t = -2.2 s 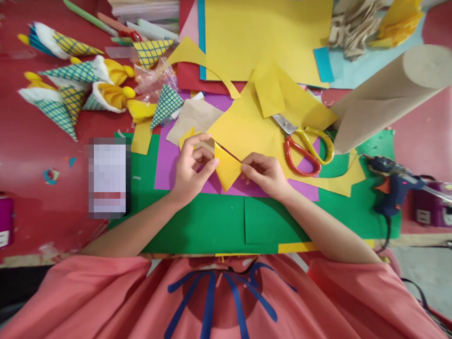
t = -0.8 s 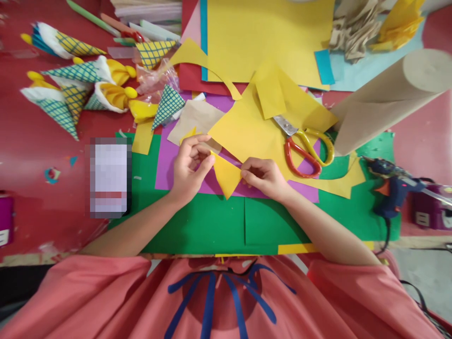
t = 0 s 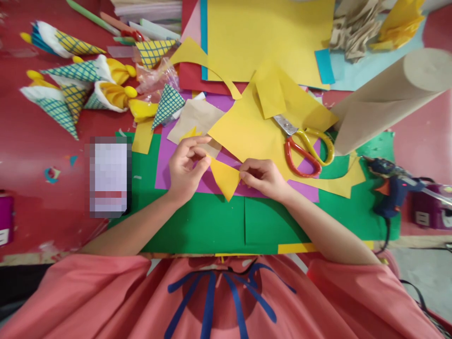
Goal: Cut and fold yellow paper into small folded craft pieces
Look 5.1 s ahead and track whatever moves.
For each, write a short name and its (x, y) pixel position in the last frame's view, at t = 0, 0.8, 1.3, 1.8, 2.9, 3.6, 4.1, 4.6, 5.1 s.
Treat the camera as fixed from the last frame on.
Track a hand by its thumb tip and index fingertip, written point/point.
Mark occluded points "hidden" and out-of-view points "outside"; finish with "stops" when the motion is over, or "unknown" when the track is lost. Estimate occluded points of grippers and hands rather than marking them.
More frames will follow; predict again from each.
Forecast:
small yellow paper square: (226, 178) (231, 162) (234, 159) (235, 157) (238, 151) (239, 148) stops
left hand: (213, 157)/(208, 139) (228, 162)/(216, 175) (228, 165)/(217, 176) (227, 164)/(219, 177) (229, 166)/(220, 176) (228, 168)/(220, 176) (228, 167)/(218, 178) (229, 170)/(220, 177) (228, 171)/(218, 180)
right hand: (239, 175)/(241, 180) (243, 163)/(248, 171) (247, 159)/(253, 169) (249, 157)/(254, 167) (253, 152)/(258, 163) (255, 149)/(259, 160) (256, 149)/(259, 160) (258, 147)/(262, 158) (260, 149)/(259, 160)

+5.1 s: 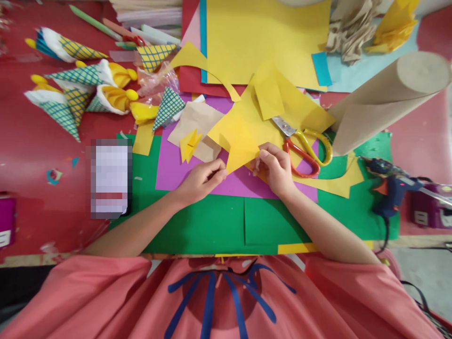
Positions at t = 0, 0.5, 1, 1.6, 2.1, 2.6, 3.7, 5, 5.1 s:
small yellow paper square: (240, 150) (237, 157) (234, 164) (228, 165) (229, 164) (226, 161) (233, 174) (227, 160) (228, 159)
left hand: (227, 172)/(218, 181) (234, 184)/(227, 152) (233, 180)/(226, 144) (235, 183)/(223, 139) (224, 172)/(223, 145) (221, 162)/(221, 155) (224, 169)/(231, 163) (218, 160)/(216, 137) unknown
right hand: (258, 150)/(258, 161) (246, 157)/(253, 166) (239, 166)/(250, 173) (236, 176)/(248, 178) (245, 161)/(252, 169) (244, 160)/(251, 168) (248, 166)/(234, 163) (249, 171)/(232, 166) (248, 171)/(235, 163)

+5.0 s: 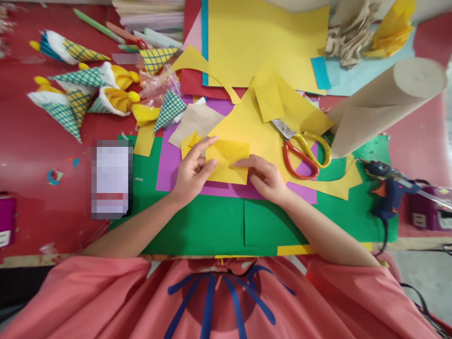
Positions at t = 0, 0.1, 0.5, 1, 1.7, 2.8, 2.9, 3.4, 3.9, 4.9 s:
right hand: (249, 172)/(232, 168) (248, 172)/(235, 164) (242, 175)/(242, 164) (240, 171)/(245, 172) (240, 166)/(239, 159) (243, 164)/(240, 154) stops

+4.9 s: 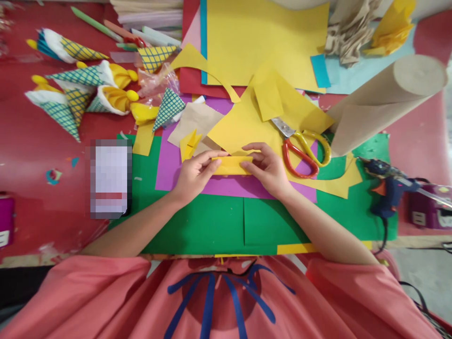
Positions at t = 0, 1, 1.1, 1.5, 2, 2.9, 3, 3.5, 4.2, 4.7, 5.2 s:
small yellow paper square: (232, 166) (231, 164) (231, 164) (231, 164) (231, 164) (236, 186) (234, 188) (233, 173) (235, 168) (235, 170) (236, 174)
left hand: (222, 161)/(227, 155) (220, 161)/(224, 152) (220, 161)/(224, 152) (220, 160)/(224, 151) (221, 161)/(226, 150) (228, 178)/(235, 164) (228, 179)/(235, 164) (230, 171)/(223, 142) (227, 170)/(229, 169) (227, 170)/(232, 166) (227, 172)/(234, 166)
right hand: (240, 163)/(242, 151) (243, 160)/(243, 163) (243, 160)/(243, 163) (243, 159)/(244, 164) (243, 159)/(244, 164) (236, 180)/(235, 183) (235, 183)/(236, 187) (237, 170)/(244, 177) (238, 166)/(246, 173) (238, 168)/(246, 173) (241, 160)/(250, 172)

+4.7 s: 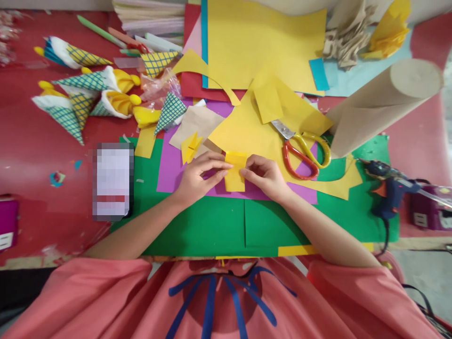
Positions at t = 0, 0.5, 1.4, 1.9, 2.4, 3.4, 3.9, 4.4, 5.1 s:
small yellow paper square: (235, 172) (237, 175) (236, 176) (234, 168) (235, 166) stops
left hand: (228, 172)/(232, 168) (228, 174)/(234, 168) (227, 174)/(235, 161) (226, 174)/(230, 152) (227, 174)/(232, 150) (229, 178)/(234, 157) (229, 173)/(232, 170) (229, 174)/(231, 173) (227, 176)/(231, 148)
right hand: (238, 170)/(247, 174) (242, 162)/(251, 174) (243, 162)/(250, 175) (237, 168)/(245, 177) (238, 167)/(247, 179) (241, 163)/(247, 179) stops

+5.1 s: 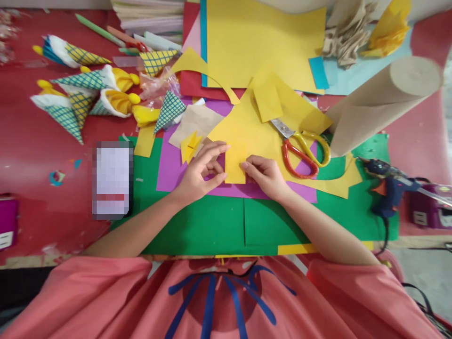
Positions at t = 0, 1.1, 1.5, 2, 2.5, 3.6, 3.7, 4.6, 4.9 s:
left hand: (227, 175)/(230, 147) (230, 181)/(228, 141) (228, 178)/(232, 150) (230, 182)/(227, 141) (226, 175)/(224, 155) (224, 164)/(225, 154) (224, 165)/(225, 151) (223, 169)/(223, 142) (227, 181)/(223, 143)
right hand: (240, 162)/(249, 177) (239, 166)/(246, 178) (242, 163)/(248, 174) (241, 164)/(247, 172) (238, 168)/(245, 175) (242, 162)/(247, 160) (242, 163)/(247, 151) (237, 176)/(239, 172) (237, 170)/(247, 173)

